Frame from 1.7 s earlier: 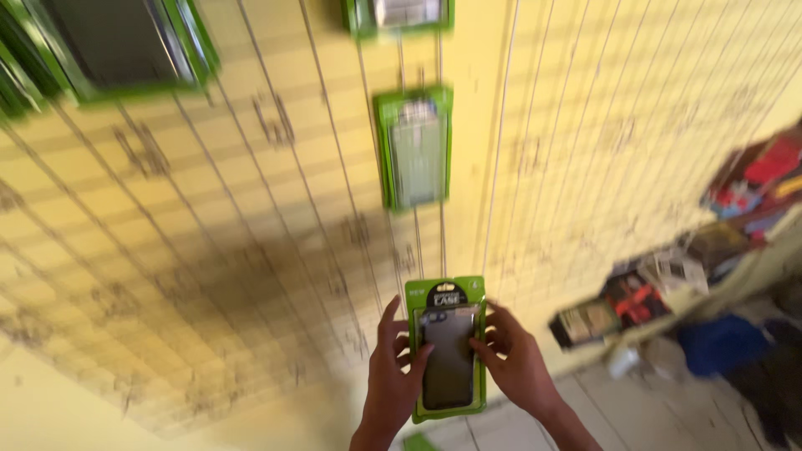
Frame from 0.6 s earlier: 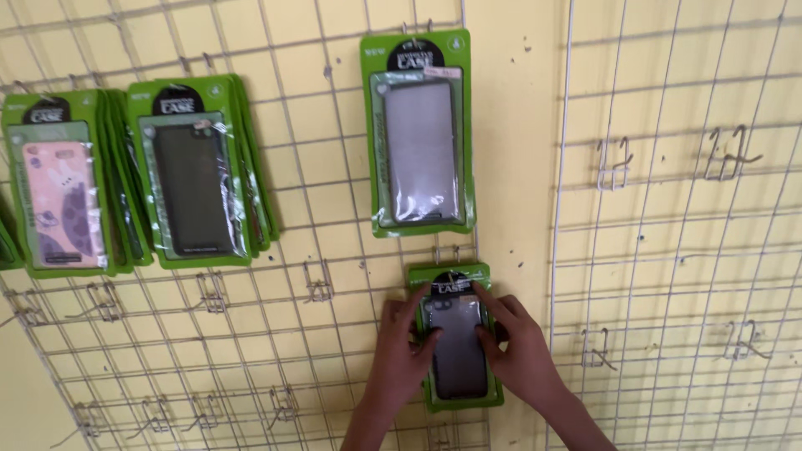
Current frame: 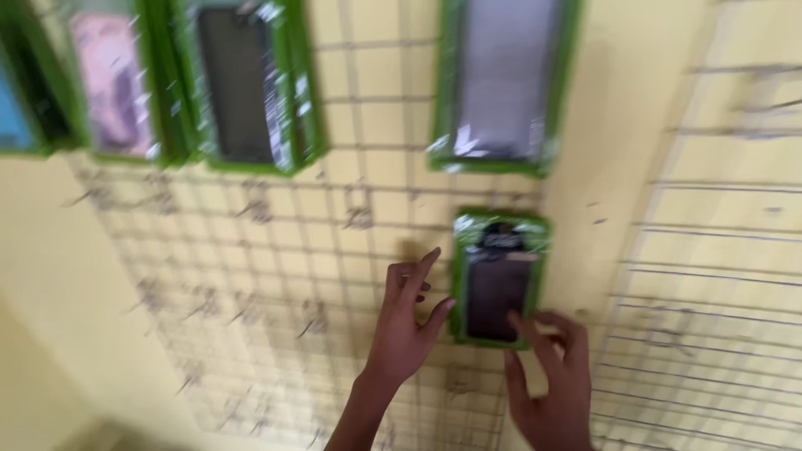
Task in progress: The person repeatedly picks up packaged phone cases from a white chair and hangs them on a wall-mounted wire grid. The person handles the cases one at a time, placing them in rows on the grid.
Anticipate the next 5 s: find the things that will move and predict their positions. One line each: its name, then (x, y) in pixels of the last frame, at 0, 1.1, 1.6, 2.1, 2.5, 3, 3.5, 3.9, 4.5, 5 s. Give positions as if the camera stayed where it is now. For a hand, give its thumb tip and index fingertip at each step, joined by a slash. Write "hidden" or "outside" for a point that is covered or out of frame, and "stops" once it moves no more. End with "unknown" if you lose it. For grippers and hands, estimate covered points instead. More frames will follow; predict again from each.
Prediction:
left hand: (452, 301)/(439, 250) outside outside outside outside outside outside outside outside outside
right hand: (507, 352)/(513, 316) outside outside outside outside outside outside outside outside outside

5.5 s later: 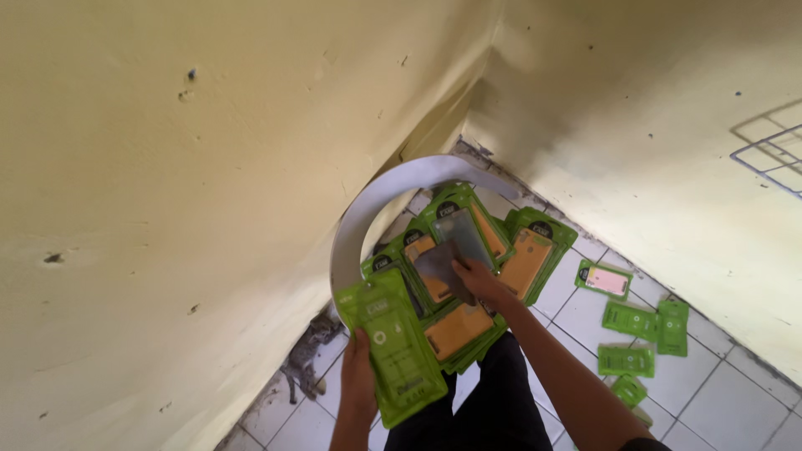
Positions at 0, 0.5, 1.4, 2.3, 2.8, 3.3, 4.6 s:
dark phone case with round cutout in green packaging: (391, 348) (414, 357) outside outside hidden hidden hidden
dark brown wiping cloth: (442, 269) (462, 276) outside stops
left hand: (358, 330)/(377, 321) (385, 336)/(400, 329) outside unknown
right hand: (454, 263)/(454, 276) (484, 273)/(483, 261) outside unknown

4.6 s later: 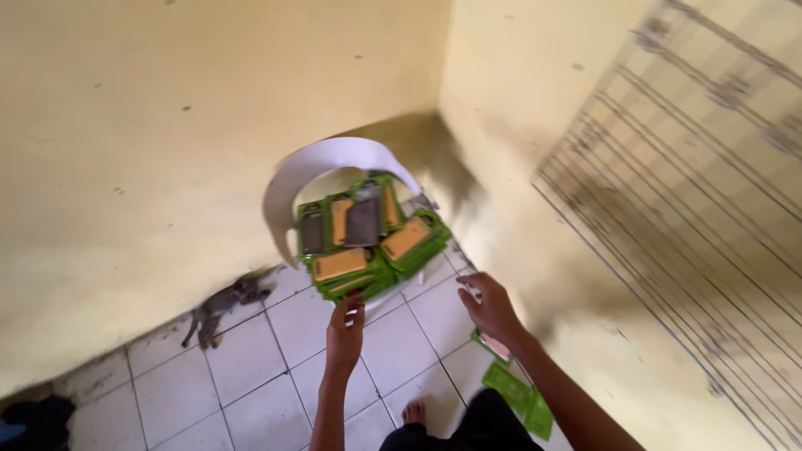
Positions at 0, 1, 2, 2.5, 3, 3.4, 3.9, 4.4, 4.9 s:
blue-grey phone case in green packaging: (367, 200) (367, 200) (369, 213) (346, 203) (304, 135) (319, 165) (331, 165) (319, 174) (302, 181)
dark brown wiping cloth: (362, 222) (345, 186) (387, 182) (320, 99) (293, 145) (370, 161) (381, 128) (318, 108) (309, 198)
left hand: (361, 310)/(360, 299) (349, 248)/(350, 242) (371, 223)/(346, 204) (331, 196)/(349, 190) (269, 119)/(311, 118) (319, 127)/(326, 119) (317, 139)/(355, 149) (301, 133)/(335, 131) (276, 159)/(304, 162)
right hand: (461, 293)/(459, 281) (371, 235)/(382, 226) (420, 231)/(416, 235) (349, 175)/(336, 150) (298, 217)/(290, 186) (384, 193)/(402, 175) (394, 155)/(400, 157) (309, 147)/(307, 120) (322, 245)/(311, 221)

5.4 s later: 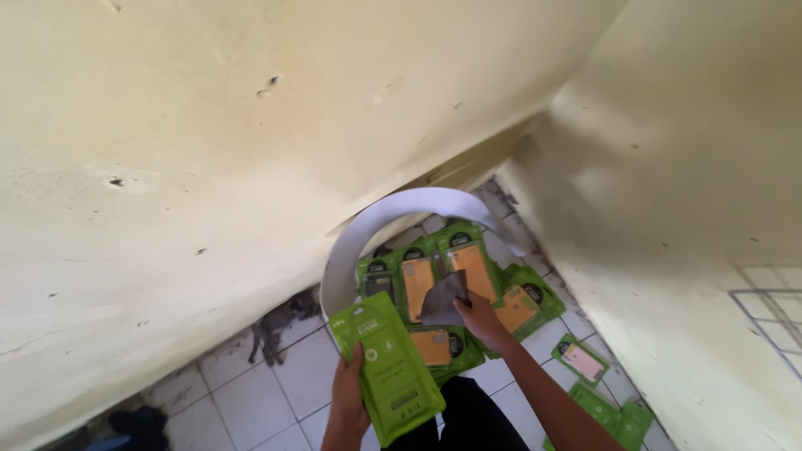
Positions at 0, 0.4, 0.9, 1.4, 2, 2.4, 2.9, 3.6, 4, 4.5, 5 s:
blue-grey phone case in green packaging: (386, 366) (379, 381) (466, 428) outside outside outside hidden hidden hidden hidden hidden
dark brown wiping cloth: (445, 299) (450, 302) (460, 306) stops
left hand: (356, 348)/(369, 338) (348, 360)/(366, 351) (464, 412)/(486, 392) outside outside outside unknown
right hand: (454, 301)/(457, 309) (467, 304)/(470, 288) (496, 450)/(488, 420) outside outside outside unknown

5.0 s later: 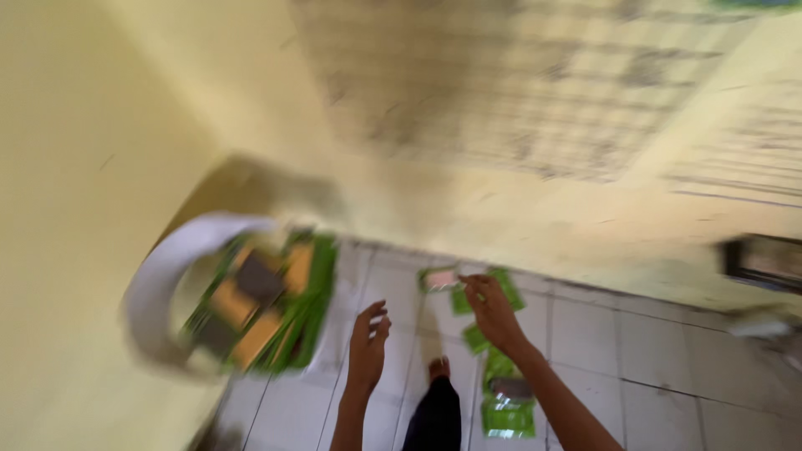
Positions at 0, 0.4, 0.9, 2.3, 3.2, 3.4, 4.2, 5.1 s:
orange phone case in green packaging: (252, 265) (252, 265) (252, 265) (258, 276) (127, 288) (138, 310) (146, 305) (139, 298)
dark brown wiping cloth: (259, 277) (259, 277) (254, 274) (262, 214) (153, 303) (237, 278) (149, 284) (58, 312)
left hand: (384, 324)/(382, 308) (262, 365)/(257, 355) (258, 317)/(251, 310) (248, 277)/(251, 278) (89, 277)/(121, 260) (100, 291)/(137, 279) (107, 286)/(136, 267) (92, 290)/(126, 264)
right hand: (470, 294)/(463, 281) (332, 312)/(329, 303) (278, 282)/(285, 261) (287, 240)/(302, 226) (203, 326)/(192, 299) (261, 266)/(269, 264) (184, 309)/(189, 287) (90, 354)/(83, 322)

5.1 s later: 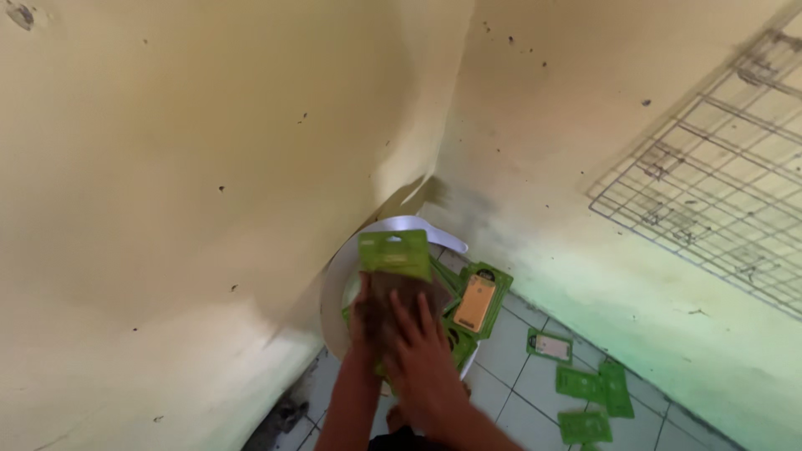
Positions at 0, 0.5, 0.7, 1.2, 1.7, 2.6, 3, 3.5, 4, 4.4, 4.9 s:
orange phone case in green packaging: (399, 294) (411, 295) (402, 312) (381, 369) (434, 364) outside outside outside outside outside outside
dark brown wiping cloth: (399, 313) (446, 324) (458, 323) (439, 318) (446, 292) (446, 292) hidden hidden hidden hidden hidden
left hand: (365, 270)/(397, 254) (379, 284)/(391, 273) (383, 312)/(381, 302) (368, 362)/(372, 360) (425, 353)/(427, 354) outside outside outside unknown
right hand: (385, 358)/(383, 318) (446, 323)/(443, 312) (451, 326)/(456, 317) (448, 318)/(459, 319) (486, 314)/(486, 308) outside outside outside unknown

